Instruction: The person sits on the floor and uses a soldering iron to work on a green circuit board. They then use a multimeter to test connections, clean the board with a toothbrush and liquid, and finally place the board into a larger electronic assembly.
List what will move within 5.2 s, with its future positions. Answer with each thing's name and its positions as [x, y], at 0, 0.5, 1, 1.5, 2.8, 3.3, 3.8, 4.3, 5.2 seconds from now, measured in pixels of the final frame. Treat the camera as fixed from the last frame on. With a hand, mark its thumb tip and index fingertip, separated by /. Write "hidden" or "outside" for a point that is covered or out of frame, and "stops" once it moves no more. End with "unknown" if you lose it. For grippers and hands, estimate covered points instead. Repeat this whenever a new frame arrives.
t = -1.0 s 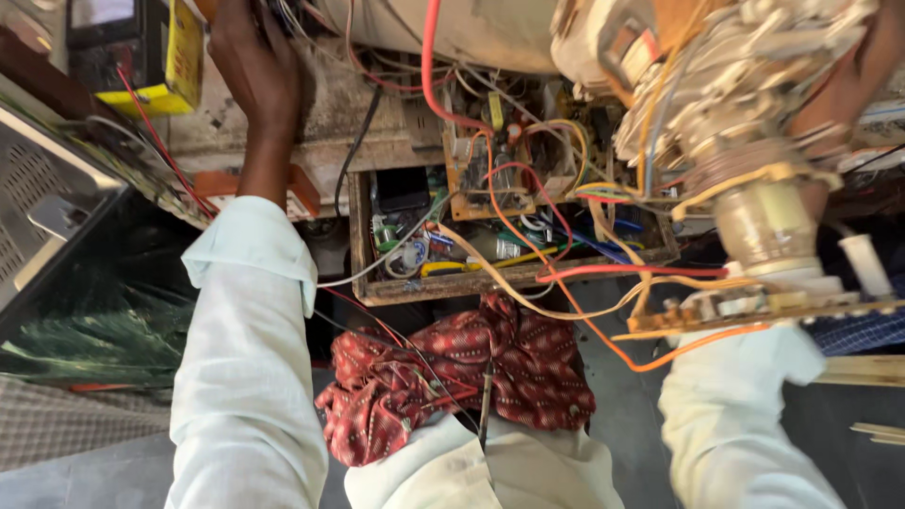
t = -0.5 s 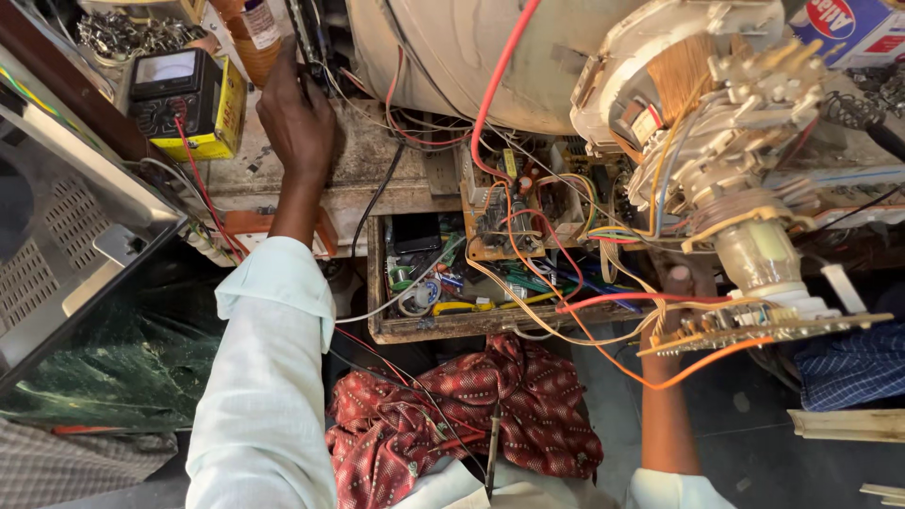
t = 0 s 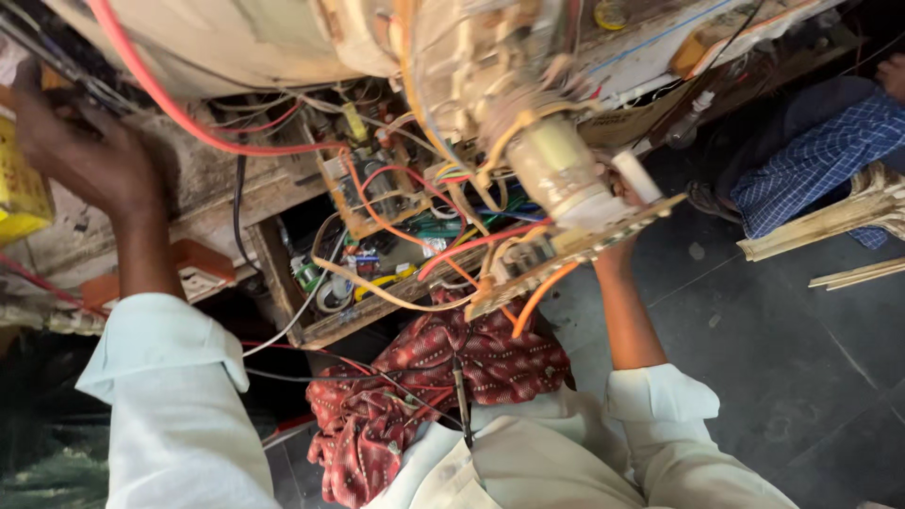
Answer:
thin black cable: hidden hidden hidden [599, 270] [577, 274] [593, 279] [603, 273] [593, 271] [586, 278]
left hand: [79, 122]/[39, 66] [85, 97]/[61, 68] [71, 142]/[19, 88] [271, 295]/[254, 289] [532, 204]/[542, 205] [541, 209]/[548, 200] [512, 202]/[525, 184] [522, 214]/[520, 181] [521, 211]/[520, 185]
right hand: [587, 190]/[593, 170] [579, 133]/[581, 116] [581, 140]/[581, 127] [609, 198]/[601, 187] [553, 169]/[560, 150] [549, 126]/[560, 96] [535, 144]/[551, 108] [511, 143]/[524, 106] [522, 140]/[526, 102]

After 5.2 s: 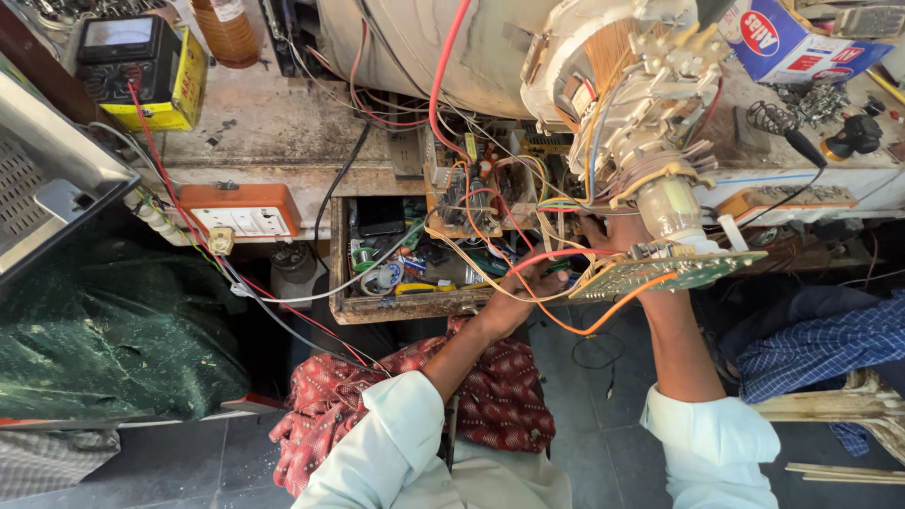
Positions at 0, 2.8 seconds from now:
right hand: [584, 219]/[599, 191] [559, 268]/[561, 263]

